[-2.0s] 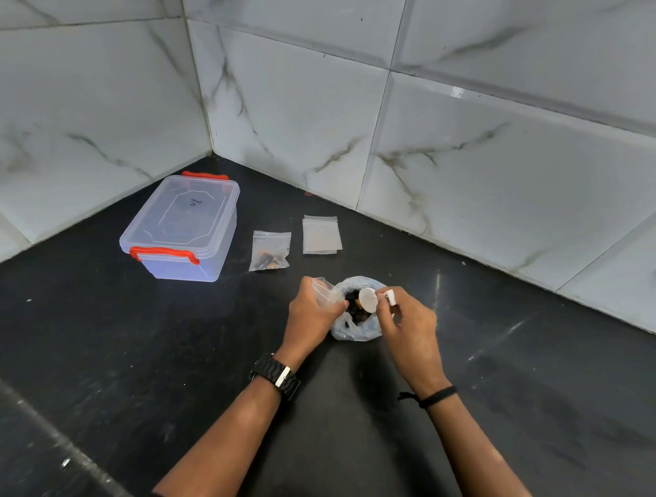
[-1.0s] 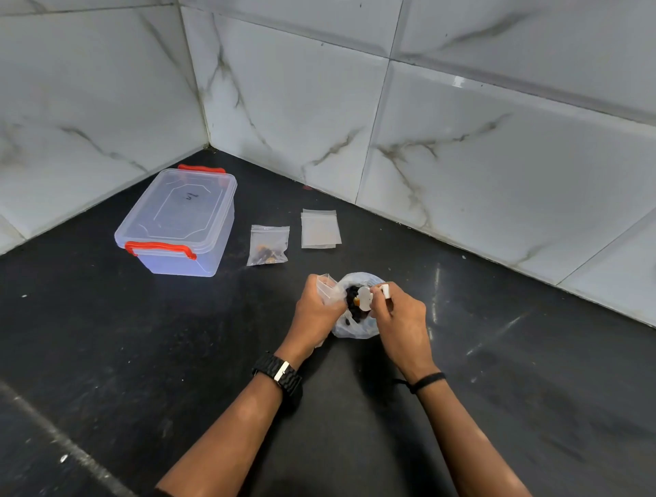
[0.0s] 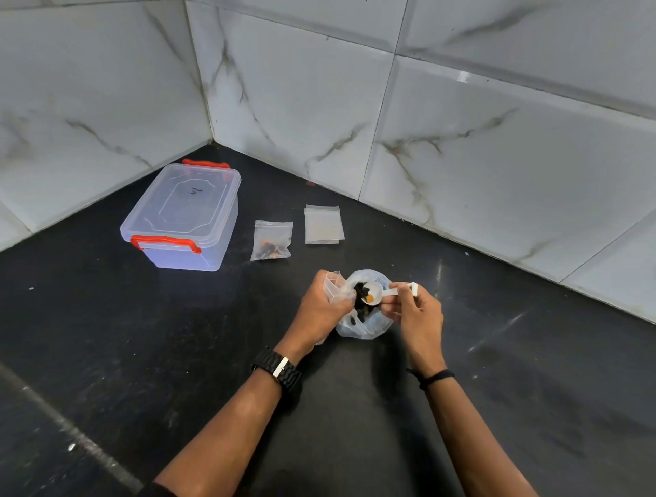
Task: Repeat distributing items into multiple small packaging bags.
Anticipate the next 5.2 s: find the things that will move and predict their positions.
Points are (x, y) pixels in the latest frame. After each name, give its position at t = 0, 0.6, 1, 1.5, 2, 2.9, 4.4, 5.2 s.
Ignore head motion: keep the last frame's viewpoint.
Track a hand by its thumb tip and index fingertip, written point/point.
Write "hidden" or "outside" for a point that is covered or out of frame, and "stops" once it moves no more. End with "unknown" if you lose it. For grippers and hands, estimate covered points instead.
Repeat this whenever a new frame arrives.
white plastic measuring spoon: (384, 293) (392, 276) (345, 277) (383, 285) (370, 295) (379, 299) (372, 271) (369, 303)
left hand: (356, 296)/(345, 279) (348, 292)/(334, 270) (352, 286)/(333, 268) (350, 295)/(325, 283) (351, 295)/(337, 277) (355, 296)/(343, 277) (352, 294)/(328, 280) (346, 306)/(327, 287)
right hand: (404, 286)/(389, 287) (414, 269)/(395, 269) (355, 304)/(344, 276) (394, 279)/(383, 280) (368, 304)/(362, 293) (389, 291)/(378, 300) (383, 276)/(373, 266) (373, 296)/(373, 314)

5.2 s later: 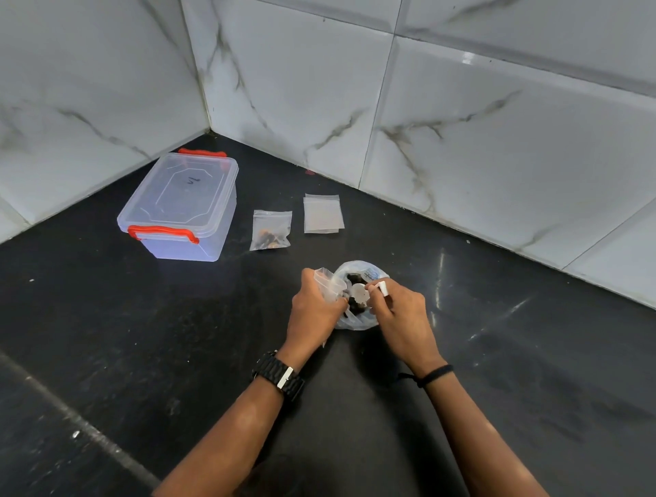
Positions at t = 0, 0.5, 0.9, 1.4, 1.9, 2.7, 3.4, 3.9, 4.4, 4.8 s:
white plastic measuring spoon: (368, 291) (370, 292) (373, 294) (366, 296) (370, 297) (330, 269) (354, 297) stops
small clear zip bag: (328, 286) (329, 288) (327, 287) (324, 286) (317, 287) (314, 279) (300, 284) (342, 321) (348, 318) (350, 326)
left hand: (346, 295)/(326, 276) (346, 297)/(327, 277) (341, 297)/(328, 277) (344, 292)/(324, 272) (337, 293)/(319, 278) (338, 281)/(320, 266) (319, 274)/(308, 277) (353, 301)/(349, 296) (331, 296)/(337, 296) (340, 303)/(341, 307)
right hand: (372, 285)/(372, 303) (384, 283)/(372, 290) (391, 288)/(376, 290) (385, 286)/(369, 290) (388, 293)/(373, 294) (344, 296)/(328, 269) (340, 323)/(349, 307) (360, 293)/(359, 293) (374, 290)/(369, 295) (369, 303)/(374, 308)

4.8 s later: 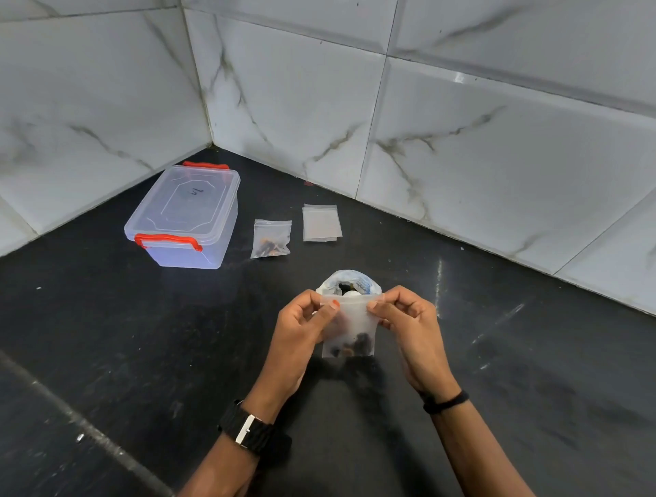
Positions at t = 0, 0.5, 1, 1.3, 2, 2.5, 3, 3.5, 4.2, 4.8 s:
small clear zip bag: (348, 327) (347, 330) (340, 329) (339, 326) (321, 312) (290, 288) (270, 240) (273, 246) stops
small clear zip bag: (322, 221) (322, 221) (322, 221) (322, 221) (322, 221) (322, 221) (322, 221) (322, 221) (321, 223) (331, 205)
left hand: (339, 305)/(340, 309) (341, 307)/(343, 309) (337, 305)/(341, 307) (336, 301)/(337, 305) (310, 285)/(322, 288) (273, 259)/(288, 272) (261, 245)/(267, 240) (270, 252)/(262, 235) (310, 219)/(297, 222) (314, 211)/(311, 211)
right hand: (366, 305)/(371, 309) (358, 303)/(361, 312) (343, 304)/(339, 305) (342, 302)/(336, 306) (336, 288)/(331, 294) (318, 262)/(304, 264) (294, 234)/(294, 230) (275, 253)/(279, 228) (328, 223)/(340, 219) (339, 218)/(343, 215)

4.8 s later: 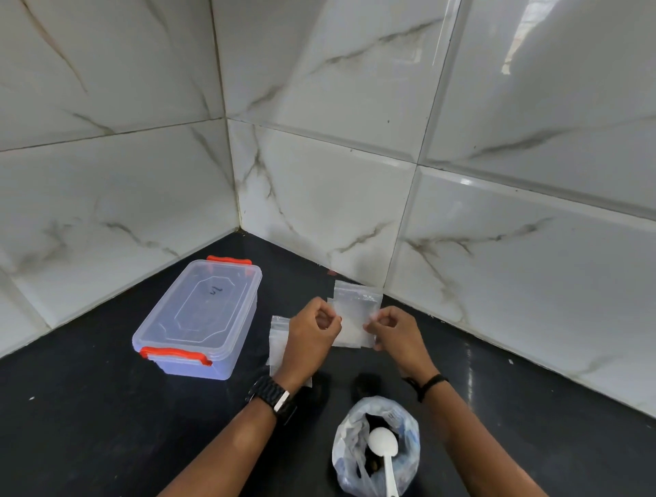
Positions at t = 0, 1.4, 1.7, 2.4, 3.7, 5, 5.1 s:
small clear zip bag: (357, 309) (363, 462) (367, 465) (367, 468) (373, 491) (336, 479) (338, 471)
left hand: (339, 317)/(335, 318) (375, 486)/(376, 472) (380, 491)/(379, 477) (380, 496)/(386, 481) outside/(388, 442) (369, 485)/(335, 458) (369, 478)/(335, 450)
right hand: (366, 324)/(371, 323) outside/(378, 485) outside/(380, 488) (388, 496)/(386, 493) (404, 488)/(385, 466) outside/(369, 460) (384, 494)/(370, 455)

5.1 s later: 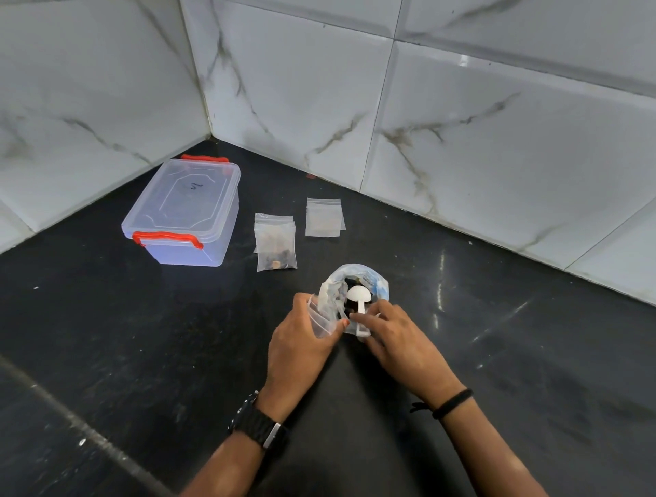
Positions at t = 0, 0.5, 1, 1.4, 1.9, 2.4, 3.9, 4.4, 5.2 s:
white plastic measuring spoon: (361, 307) (361, 299) (369, 294) (371, 292) (379, 291) (360, 285) (366, 292) (369, 292) (374, 292)
small clear zip bag: (322, 317) (321, 307) (322, 306) (322, 303) (324, 305) (327, 301) (317, 300) (313, 298) (312, 297)
left hand: (347, 320)/(319, 304) (347, 309)/(318, 291) (345, 311)/(324, 294) (344, 311)/(325, 293) (347, 310)/(325, 290) (356, 301)/(331, 286) (337, 309)/(319, 288) (336, 304)/(316, 285) (333, 304)/(317, 286)
right hand: (360, 331)/(348, 308) (365, 307)/(352, 292) (375, 288)/(368, 298) (386, 279)/(374, 289) (400, 282)/(383, 285) (368, 292)/(356, 278) (372, 282)/(369, 296) (385, 281)/(371, 288) (393, 284)/(376, 286)

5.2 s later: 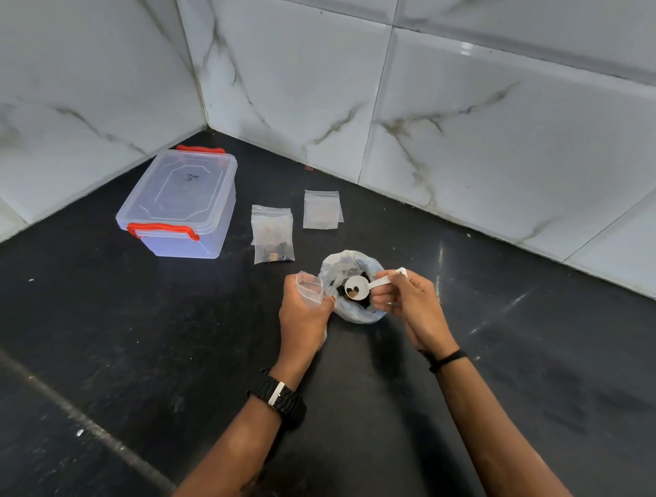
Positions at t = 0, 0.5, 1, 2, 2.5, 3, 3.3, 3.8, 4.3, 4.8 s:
white plastic measuring spoon: (371, 284) (369, 263) (343, 285) (358, 279) (365, 278) (359, 278) (375, 282) (376, 282) (378, 286) (387, 279)
small clear zip bag: (310, 289) (323, 295) (323, 289) (320, 289) (323, 285) stops
left hand: (331, 296)/(315, 278) (348, 297)/(326, 278) (349, 289)/(326, 274) (340, 297)/(321, 278) (341, 297)/(322, 274) (340, 300)/(327, 276) (340, 301)/(328, 275) (340, 298)/(328, 273) (338, 303)/(329, 276) (350, 292)/(328, 273)
right hand: (391, 276)/(373, 278) (391, 260)/(373, 257) (353, 302)/(338, 277) (363, 282)/(350, 277) (369, 271)/(369, 284) (369, 283)/(354, 279) (388, 272)/(373, 278) (391, 277)/(376, 279) (395, 282)/(378, 283) (408, 270)/(390, 273)

